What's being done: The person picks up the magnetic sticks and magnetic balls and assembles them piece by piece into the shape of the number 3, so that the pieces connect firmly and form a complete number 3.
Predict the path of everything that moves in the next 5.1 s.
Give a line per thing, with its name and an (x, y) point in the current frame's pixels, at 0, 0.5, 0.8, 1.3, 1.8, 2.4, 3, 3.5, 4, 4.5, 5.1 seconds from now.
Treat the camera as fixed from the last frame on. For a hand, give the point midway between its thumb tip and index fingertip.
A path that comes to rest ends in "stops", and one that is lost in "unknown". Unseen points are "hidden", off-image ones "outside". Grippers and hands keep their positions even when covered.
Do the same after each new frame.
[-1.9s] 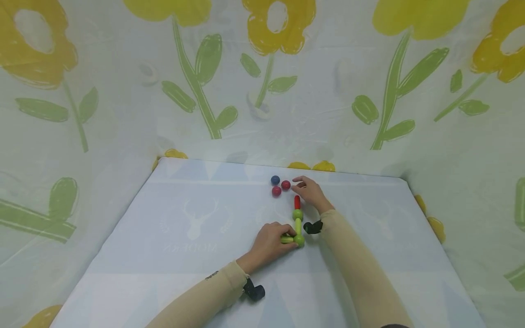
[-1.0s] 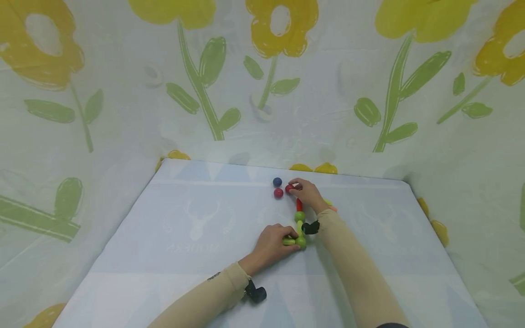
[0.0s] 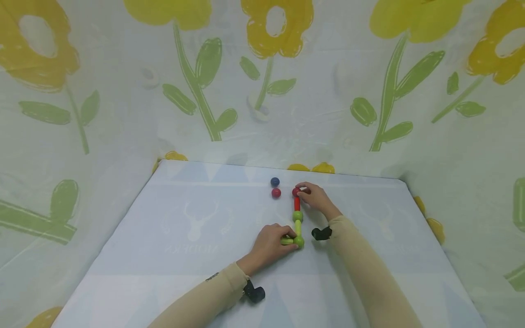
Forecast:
peach magnetic stick: (325, 205) (325, 205) (325, 205) (325, 205) (325, 205) (325, 205) (325, 205) (326, 209) (325, 205) (313, 200) (293, 195)
right hand: (295, 191) (296, 192) (296, 193) (296, 193) (297, 193) (313, 193) (324, 206) (325, 209) (322, 206) (312, 201) (291, 196)

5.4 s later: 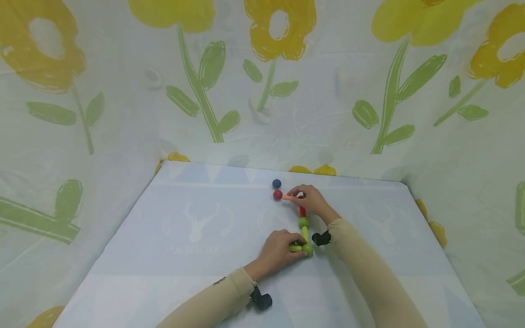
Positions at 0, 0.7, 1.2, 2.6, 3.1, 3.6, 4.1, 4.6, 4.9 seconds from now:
left hand: (305, 250) (305, 251) (305, 251) (306, 251) (306, 251) (305, 251) (302, 243) (277, 218) (272, 209)
right hand: (288, 198) (287, 200) (289, 200) (301, 199) stops

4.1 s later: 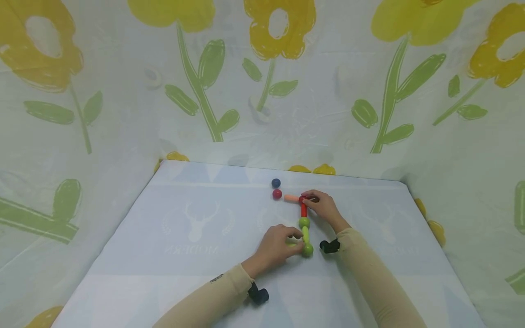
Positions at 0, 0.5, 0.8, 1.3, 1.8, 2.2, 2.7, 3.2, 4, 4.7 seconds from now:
left hand: (302, 242) (277, 217) (271, 209) (272, 197) (276, 195) stops
right hand: (302, 199) (302, 199) (301, 199) (301, 199) (301, 199) (302, 199) (301, 199) (302, 199) (302, 199) (320, 200)

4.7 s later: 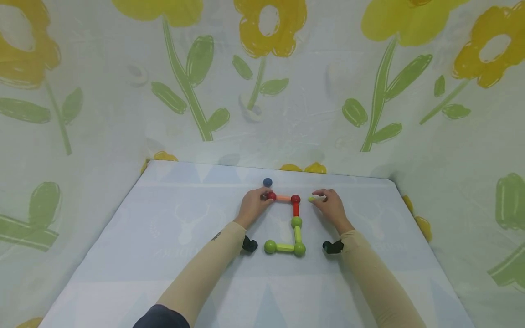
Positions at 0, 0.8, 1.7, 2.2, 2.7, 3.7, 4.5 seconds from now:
lime green magnetic stick: (315, 199) (316, 207) (313, 221) (313, 220) (308, 215) (282, 218) (282, 220)
right hand: (312, 199) (316, 209) (315, 223) (315, 222) (307, 216) (283, 221) (283, 223)

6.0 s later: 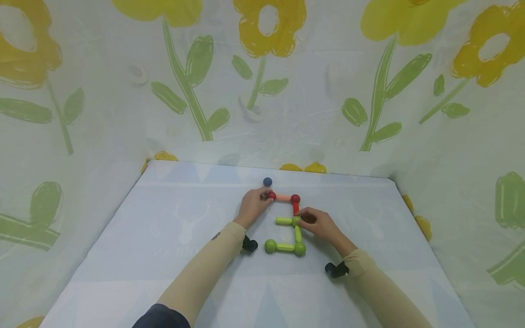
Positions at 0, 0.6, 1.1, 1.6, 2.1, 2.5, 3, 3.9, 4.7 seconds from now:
blue magnetic ball: (267, 182) (267, 182) (267, 182) (267, 182) (267, 182) (268, 181) (267, 182) (260, 188) (260, 201)
left hand: (271, 197) (271, 196) (260, 195) (257, 188) (261, 183) (266, 181) (267, 183) (260, 188) (260, 203)

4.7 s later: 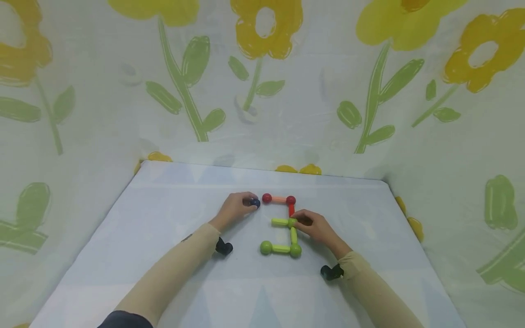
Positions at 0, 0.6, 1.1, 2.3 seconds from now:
blue magnetic ball: (256, 202) (263, 217) (266, 220) (263, 216)
left hand: (255, 205) (263, 218) (267, 221) (262, 217)

